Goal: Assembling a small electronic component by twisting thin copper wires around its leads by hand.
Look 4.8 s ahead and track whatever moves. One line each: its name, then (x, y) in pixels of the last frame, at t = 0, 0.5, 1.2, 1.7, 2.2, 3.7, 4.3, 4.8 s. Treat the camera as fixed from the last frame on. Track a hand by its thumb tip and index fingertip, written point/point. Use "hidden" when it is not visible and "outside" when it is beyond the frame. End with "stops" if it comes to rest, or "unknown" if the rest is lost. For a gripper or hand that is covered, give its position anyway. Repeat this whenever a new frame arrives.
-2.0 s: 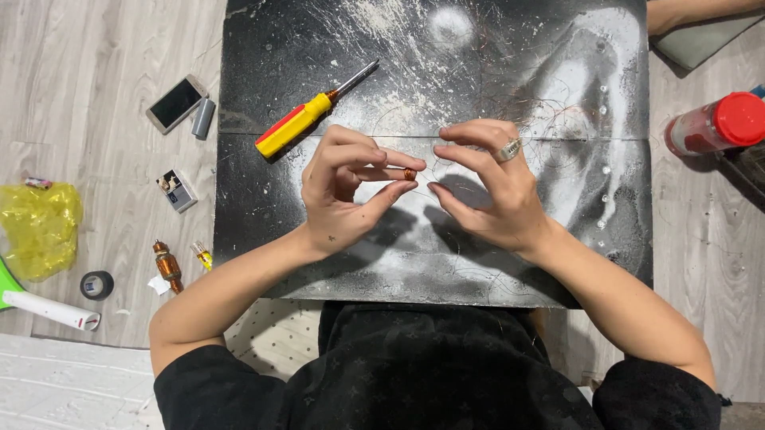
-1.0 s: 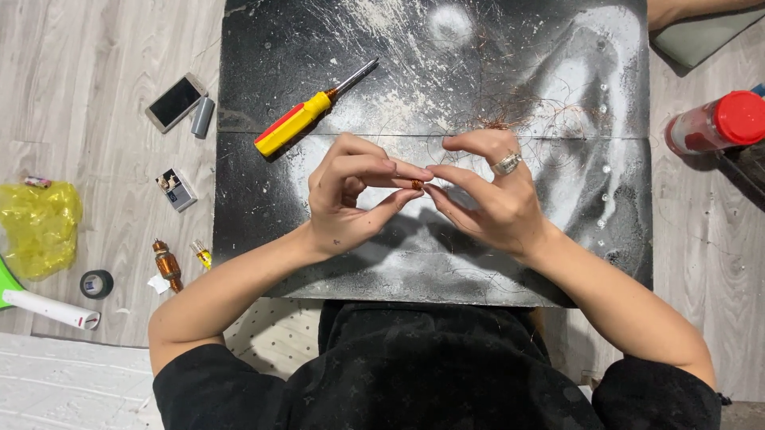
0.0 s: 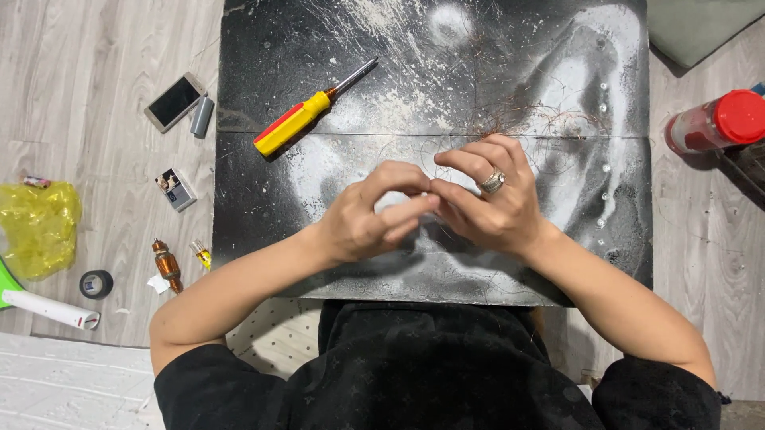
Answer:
left hand: (419, 222)/(441, 201) (417, 189)/(413, 174) (396, 181)/(419, 201) (394, 162)/(417, 172) (419, 191)/(416, 161) (418, 189)/(400, 137) (411, 186)/(437, 202) (411, 182)/(418, 147)
right hand: (429, 187)/(435, 185) (427, 182)/(428, 180) (427, 188)/(421, 186) (437, 177)/(434, 179) (434, 173)/(428, 177) (428, 182)/(426, 187) (428, 185)/(429, 188) (438, 170)/(435, 166)

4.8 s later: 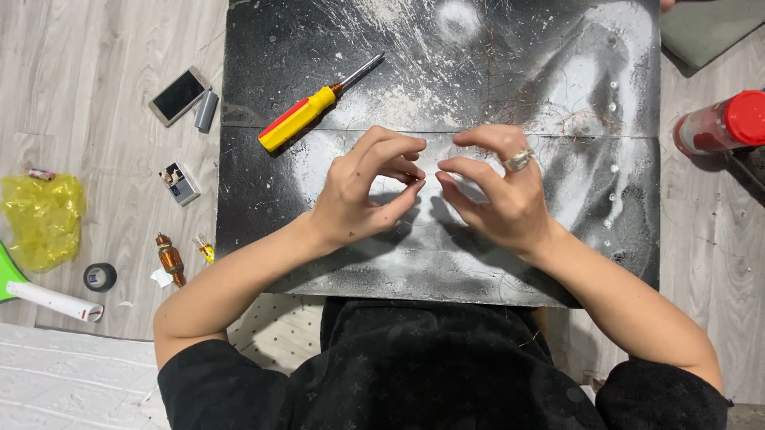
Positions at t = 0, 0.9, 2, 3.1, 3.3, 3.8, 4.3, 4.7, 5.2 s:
small copper-wound coil: (418, 180) hidden (427, 192) (431, 177) (428, 173) (423, 161) (424, 160) (429, 166) (427, 171)
left hand: (418, 177)/(426, 142) (418, 178)/(430, 174) (427, 189)/(426, 147) (427, 179)/(433, 178) (424, 175)/(429, 176) (416, 162)/(421, 162) (418, 163)/(419, 155) (424, 171)/(415, 152) (421, 170)/(415, 164)
right hand: (445, 166)/(442, 161) (445, 166)/(456, 135) (435, 197)/(450, 140) (435, 174)/(457, 143) (435, 174)/(454, 147) (462, 155)/(454, 154) (455, 162)/(452, 138) (448, 173)/(439, 147) (434, 179)/(425, 168)

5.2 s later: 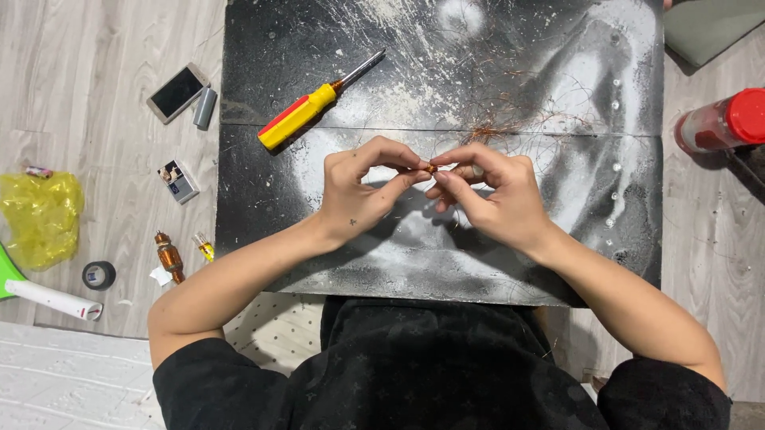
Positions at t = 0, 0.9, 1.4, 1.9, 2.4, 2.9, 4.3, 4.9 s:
small copper-wound coil: (430, 170) (438, 169) (430, 163) (389, 121) (374, 120) (334, 99) (406, 145) (428, 166)
tangle of thin copper wire: (488, 130) (488, 130) (488, 130) (488, 130) (514, 106) (530, 85) (529, 81) (519, 89)
left hand: (424, 169)/(418, 163) (431, 175)/(426, 189) (429, 166)/(428, 164) (388, 124)/(393, 125) (373, 120)/(380, 120) (330, 103)/(332, 103) (404, 146)/(403, 144) (431, 167)/(432, 162)
right hand: (437, 178)/(429, 167) (447, 170)/(443, 164) (445, 172)/(442, 159) (441, 176)/(444, 138) (493, 128)/(462, 139) (511, 103)/(492, 105) (474, 127)/(483, 99) (464, 143)/(466, 113)

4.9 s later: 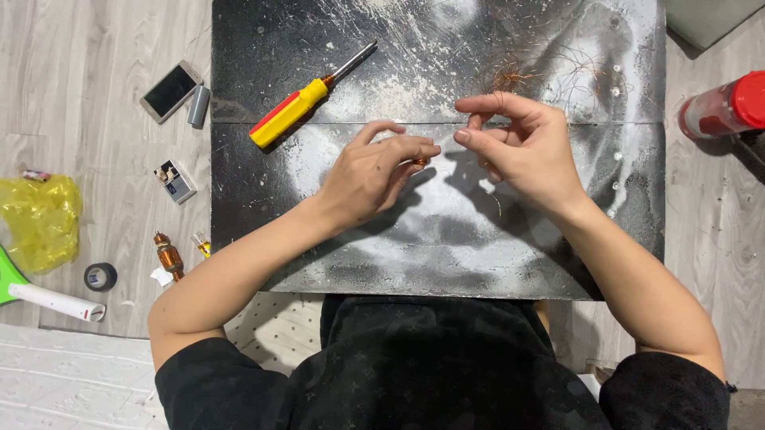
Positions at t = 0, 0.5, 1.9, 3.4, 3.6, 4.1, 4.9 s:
small copper-wound coil: (421, 161) (414, 148) (374, 112) (390, 129) (379, 120) (385, 126) (344, 116)
tangle of thin copper wire: (512, 79) (536, 54) (549, 71) stops
left hand: (424, 162)/(425, 156) (413, 175)/(407, 148) (369, 110)/(366, 116) (386, 135)/(385, 133) (377, 126)/(373, 124) (383, 131)/(380, 132) (342, 120)/(342, 116)
right hand: (458, 136)/(459, 105) (495, 101)/(499, 77) (500, 158)/(492, 146) (471, 128)/(447, 168) (466, 135)/(443, 174) (445, 178)/(437, 140) (474, 135)/(447, 134)

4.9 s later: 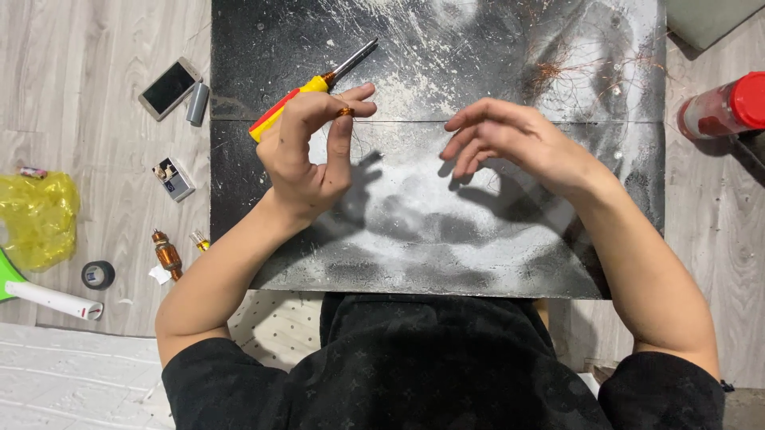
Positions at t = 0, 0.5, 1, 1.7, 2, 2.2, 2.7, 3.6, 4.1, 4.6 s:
small copper-wound coil: (345, 112) (343, 107) (335, 116) (292, 185) (313, 149) (339, 119) (390, 130) (419, 155) stops
left hand: (343, 116)/(343, 112) (340, 111)/(342, 107) (332, 118)/(334, 114) (298, 186)/(281, 184) (311, 156)/(308, 147) (340, 123)/(339, 117) (390, 135)/(396, 124) (421, 154)/(416, 152) (428, 164)/(424, 165) (421, 159)/(418, 163)
right hand: (475, 133)/(448, 131) (495, 99)/(455, 148) (487, 106)/(442, 157) (477, 122)/(449, 113) (488, 113)/(447, 123) (480, 121)/(445, 131) (483, 125)/(480, 89) (424, 186)/(419, 159) (449, 149)/(441, 135) (427, 169)/(438, 151)

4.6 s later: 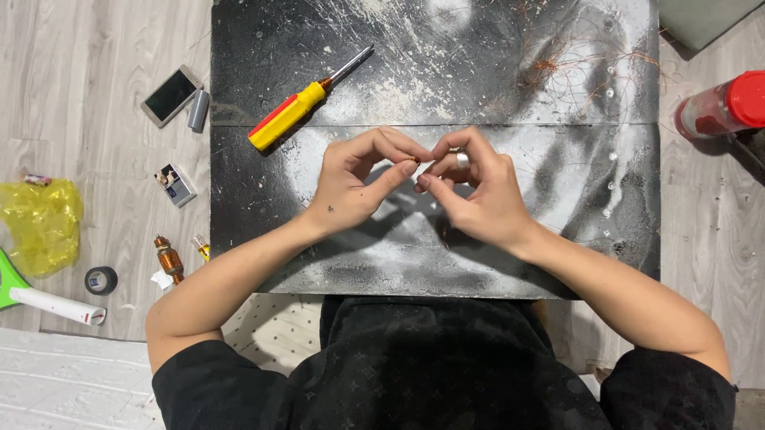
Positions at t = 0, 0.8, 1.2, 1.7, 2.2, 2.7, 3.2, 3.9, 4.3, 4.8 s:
small copper-wound coil: (415, 161) (401, 166) (403, 173) (407, 189) (418, 175) (412, 165) (417, 175) (413, 159) (414, 171) (411, 153)
left hand: (416, 163)/(412, 167) (416, 180)/(391, 167) (416, 181)/(408, 160) (414, 196)/(405, 196) (417, 174)/(419, 174) (410, 163)/(411, 166) (423, 193)/(410, 184) (413, 162)/(411, 118) (412, 171)/(424, 152) (410, 163)/(417, 170)
right hand: (422, 173)/(432, 155) (421, 184)/(427, 155) (441, 176)/(436, 142) (431, 179)/(423, 159) (458, 147)/(462, 128) (426, 173)/(437, 140) (428, 184)/(434, 152) (435, 165)/(446, 136) (434, 171)/(441, 142) (446, 169)/(431, 165)

